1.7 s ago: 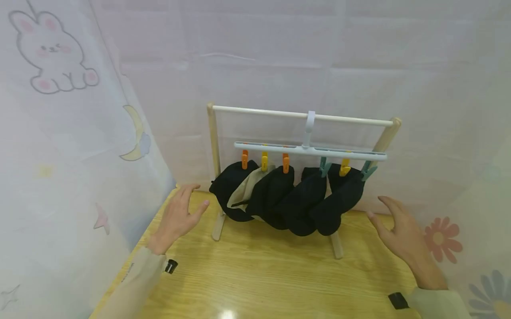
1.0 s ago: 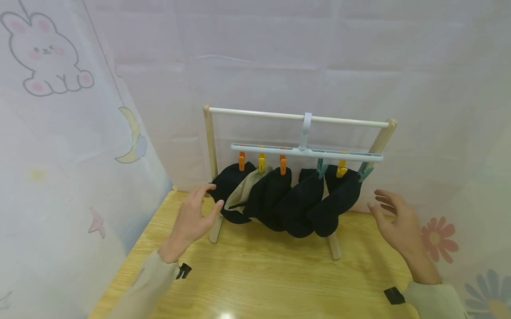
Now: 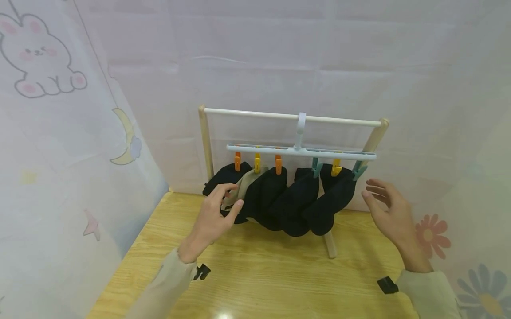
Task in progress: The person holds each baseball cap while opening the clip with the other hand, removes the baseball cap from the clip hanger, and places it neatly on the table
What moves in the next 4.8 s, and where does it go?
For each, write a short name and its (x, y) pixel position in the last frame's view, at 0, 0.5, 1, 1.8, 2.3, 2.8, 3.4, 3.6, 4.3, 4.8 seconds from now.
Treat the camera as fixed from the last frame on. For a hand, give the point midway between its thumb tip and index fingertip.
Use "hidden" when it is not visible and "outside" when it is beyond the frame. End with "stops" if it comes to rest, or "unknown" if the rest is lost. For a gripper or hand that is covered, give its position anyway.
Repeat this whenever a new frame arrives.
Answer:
black baseball cap with white R logo: (329, 200) (329, 200) (329, 200) (329, 200) (329, 200) (329, 200) (329, 200) (329, 200) (338, 212) (339, 212)
left hand: (245, 196) (259, 195) (273, 200) (292, 201) (306, 203) (322, 201) (336, 196) (340, 194) (351, 189) (355, 185)
right hand: (372, 186) (370, 179) (371, 175) (366, 170) stops

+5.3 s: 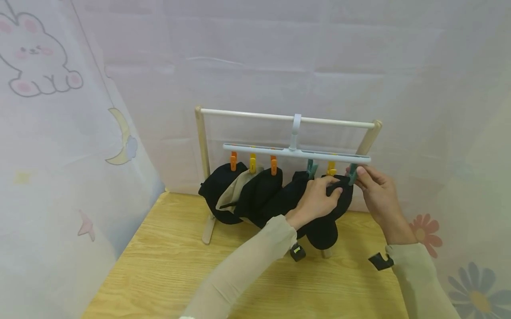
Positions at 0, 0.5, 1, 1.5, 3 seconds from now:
black baseball cap with white R logo: (331, 214) (331, 215) (333, 217) (333, 219) (330, 228)

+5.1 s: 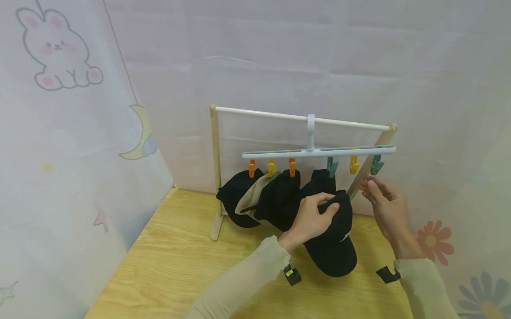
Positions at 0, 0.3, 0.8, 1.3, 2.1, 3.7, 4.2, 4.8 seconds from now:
black baseball cap with white R logo: (334, 235) (332, 238) (334, 241) (336, 243) (337, 246) (332, 263) (324, 267) (308, 265)
left hand: (345, 202) (343, 206) (343, 210) (345, 210) (344, 213) (332, 232) (318, 240) (298, 237)
right hand: (373, 181) (369, 195) (363, 217) (365, 233) (366, 260) unknown

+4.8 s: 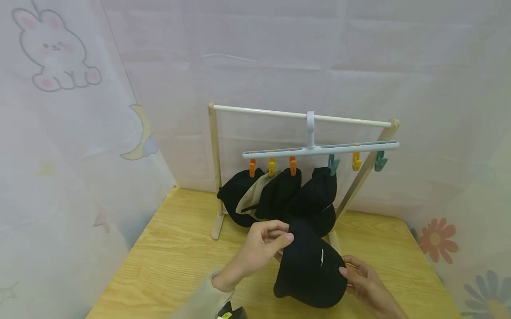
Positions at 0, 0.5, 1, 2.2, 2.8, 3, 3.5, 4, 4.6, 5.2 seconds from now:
black baseball cap with white R logo: (310, 265) (299, 263) (286, 261) (262, 265) (253, 267) (251, 265) (241, 261) (236, 260) (233, 257) (229, 258)
left hand: (299, 237) (283, 235) (268, 236) (245, 244) (236, 245) (233, 243) (223, 236) (218, 234) (215, 232) (212, 232)
right hand: (346, 266) (338, 265) (327, 265) (302, 267) (294, 269) (289, 268) (279, 266) (273, 267) (270, 266) (266, 266)

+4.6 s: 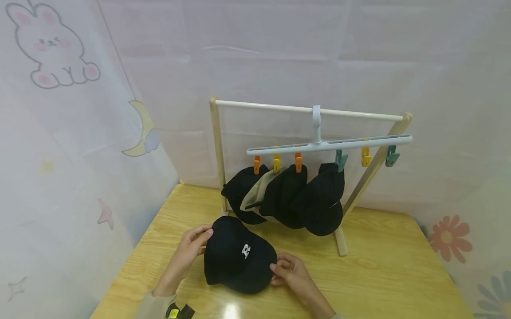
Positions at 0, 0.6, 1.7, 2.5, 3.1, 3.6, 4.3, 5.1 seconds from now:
black baseball cap with white R logo: (238, 256) (234, 259) (239, 255) (238, 258) (239, 260) (243, 268) stops
left hand: (219, 231) (216, 231) (219, 231) (218, 233) (218, 231) (222, 226) (233, 218) (256, 211)
right hand: (275, 264) (271, 265) (276, 257) (274, 263) (281, 265) (289, 256) (303, 242) (319, 226)

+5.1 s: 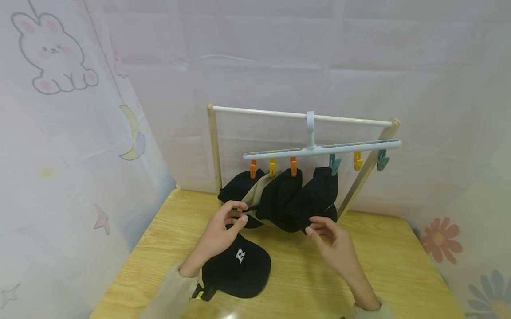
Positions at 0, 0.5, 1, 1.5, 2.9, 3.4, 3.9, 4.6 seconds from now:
left hand: (252, 214) (265, 210) (275, 207) (281, 203) (300, 191) (305, 185) (314, 182) unknown
right hand: (314, 228) (324, 215) (329, 205) (335, 196) (345, 176) (345, 169) (343, 162) unknown

